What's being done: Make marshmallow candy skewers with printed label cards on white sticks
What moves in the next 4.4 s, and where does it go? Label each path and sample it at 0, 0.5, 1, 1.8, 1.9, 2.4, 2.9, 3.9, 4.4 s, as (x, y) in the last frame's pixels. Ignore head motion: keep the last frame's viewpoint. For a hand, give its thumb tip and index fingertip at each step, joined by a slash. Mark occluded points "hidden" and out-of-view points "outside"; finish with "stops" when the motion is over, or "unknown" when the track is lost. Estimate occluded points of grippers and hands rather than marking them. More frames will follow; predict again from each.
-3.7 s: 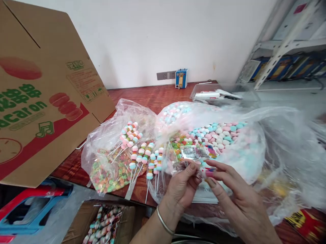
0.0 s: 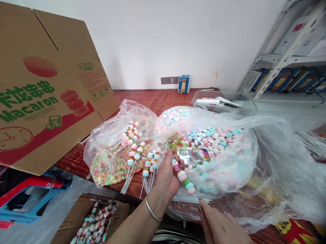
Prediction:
clear printed candy wrapper: (169, 153) (173, 152) (176, 157) (177, 157) (177, 156) (177, 156) (182, 156) (198, 160) (195, 162)
marshmallow candy skewer: (182, 176) (186, 174) (186, 174) (189, 173) (189, 173) (191, 172) (194, 174) (202, 172) (199, 173)
left hand: (171, 148)/(175, 151) (178, 149)/(182, 153) (178, 151)/(182, 157) (181, 151)/(187, 159) (184, 152)/(189, 159) (185, 152)/(185, 153) (189, 155)/(193, 159) (202, 160)/(196, 151) (199, 158)/(197, 160)
right hand: (203, 213)/(198, 202) (204, 203)/(192, 208) (204, 209)/(199, 197) (206, 207)/(200, 198) (208, 207)/(202, 197) (212, 207)/(206, 195) (214, 199)/(204, 203) (220, 202)/(211, 197) (221, 198)/(213, 206)

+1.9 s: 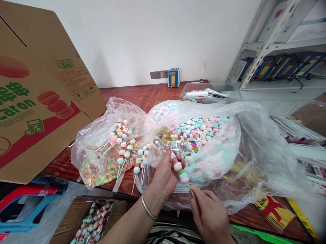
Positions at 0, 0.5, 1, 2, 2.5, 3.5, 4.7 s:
clear printed candy wrapper: (164, 150) (164, 150) (168, 149) (183, 153) (180, 155) (171, 148) (178, 156)
marshmallow candy skewer: (177, 165) (179, 165) (181, 166) (189, 163) (186, 164) (180, 161) (182, 163)
left hand: (170, 146)/(175, 152) (171, 146)/(171, 147) (174, 148)/(179, 152) (186, 152)/(182, 144) (183, 150)/(183, 153) (173, 145)/(176, 143) (181, 149)/(185, 149)
right hand: (193, 195)/(188, 187) (197, 195)/(191, 185) (199, 187)/(191, 192) (204, 190)/(197, 186) (204, 185)/(197, 194) (197, 187)/(188, 190) (195, 189)/(190, 188)

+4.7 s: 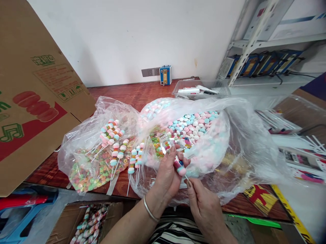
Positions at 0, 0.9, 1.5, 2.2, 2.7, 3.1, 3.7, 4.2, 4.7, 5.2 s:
clear printed candy wrapper: (171, 153) (167, 149) (163, 150) (166, 150) (169, 150) (171, 153) (175, 154) (172, 150) (174, 153) (170, 151)
left hand: (173, 146)/(177, 146) (172, 148)/(181, 152) (166, 144)/(168, 142) (170, 145)/(175, 146) (174, 149)/(180, 149) (169, 145)/(171, 143) (174, 150)/(180, 150) (175, 152)/(176, 146) (175, 152)/(181, 157) (172, 148)/(178, 147)
right hand: (188, 185)/(184, 184) (191, 182)/(187, 190) (191, 187)/(187, 189) (191, 189)/(189, 182) (192, 182)/(186, 190) (192, 187)/(189, 180) (192, 183)/(187, 185) (194, 178)/(188, 184) (192, 184)/(189, 178) (192, 184)/(188, 180)

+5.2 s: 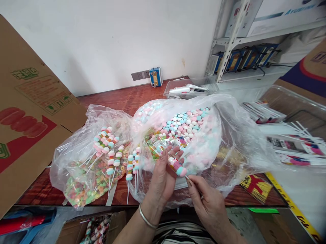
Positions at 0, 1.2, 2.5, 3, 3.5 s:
clear printed candy wrapper: (165, 153) (169, 146) (168, 151) (167, 155) (167, 155)
marshmallow candy skewer: (171, 161) (170, 147) (168, 151) (165, 154) (165, 154)
left hand: (166, 150)/(172, 148) (181, 163)/(181, 160) (169, 165)/(174, 161) (178, 169)/(179, 170) (176, 167)/(176, 170)
right hand: (190, 183)/(185, 180) (188, 177)/(183, 174) (180, 174)/(176, 176) (180, 175)/(174, 175) (179, 175)/(175, 181)

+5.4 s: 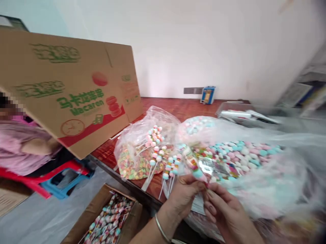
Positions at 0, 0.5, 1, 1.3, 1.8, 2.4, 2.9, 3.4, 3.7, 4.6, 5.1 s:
clear printed candy wrapper: (196, 166) (202, 163) (205, 163) (206, 164) (210, 165) (190, 150) (253, 212) (224, 175) (230, 178) (258, 207) (268, 204)
marshmallow candy skewer: (194, 164) (202, 163) (205, 163) (206, 164) (210, 165) (191, 152) (254, 216) (224, 178) (231, 180) (258, 207) (266, 204)
gold twist tie: hidden hidden hidden hidden hidden hidden outside outside hidden hidden (245, 199)
left hand: (207, 182)/(206, 180) (215, 178)/(213, 178) (222, 183)/(220, 182) (218, 183)/(220, 181) (220, 185)/(219, 184) (203, 172)/(200, 171) outside (233, 199)/(232, 202) (239, 201)/(237, 202) (238, 204)/(245, 211) (237, 199)/(247, 198)
right hand: (209, 191)/(206, 190) (216, 200)/(212, 195) (222, 198)/(219, 183) (224, 200)/(217, 186) (221, 198)/(214, 191) (240, 234)/(232, 238) outside outside outside (273, 208)/(263, 198) (252, 213)/(242, 202)

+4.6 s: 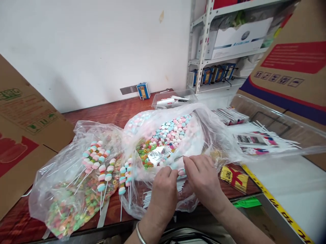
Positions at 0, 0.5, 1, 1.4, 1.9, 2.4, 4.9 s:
clear printed candy wrapper: (182, 169) (186, 163) (176, 148) (177, 151) (166, 147) (182, 169) outside
marshmallow candy skewer: (182, 169) (185, 164) (176, 149) (176, 152) (167, 148) (182, 169) outside
gold twist tie: hidden (175, 169) (171, 165) (168, 166) (166, 164) (167, 167) hidden
left hand: (174, 175)/(179, 176) (172, 172)/(177, 167) (171, 163)/(173, 163) (167, 169)/(171, 164) (165, 163)/(170, 167) (168, 167)/(174, 164) outside
right hand: (186, 165)/(182, 162) (179, 177)/(173, 173) (174, 164)/(175, 163) (172, 168)/(171, 172) (169, 166)/(167, 162) (168, 167)/(174, 171) (149, 186)/(150, 193)

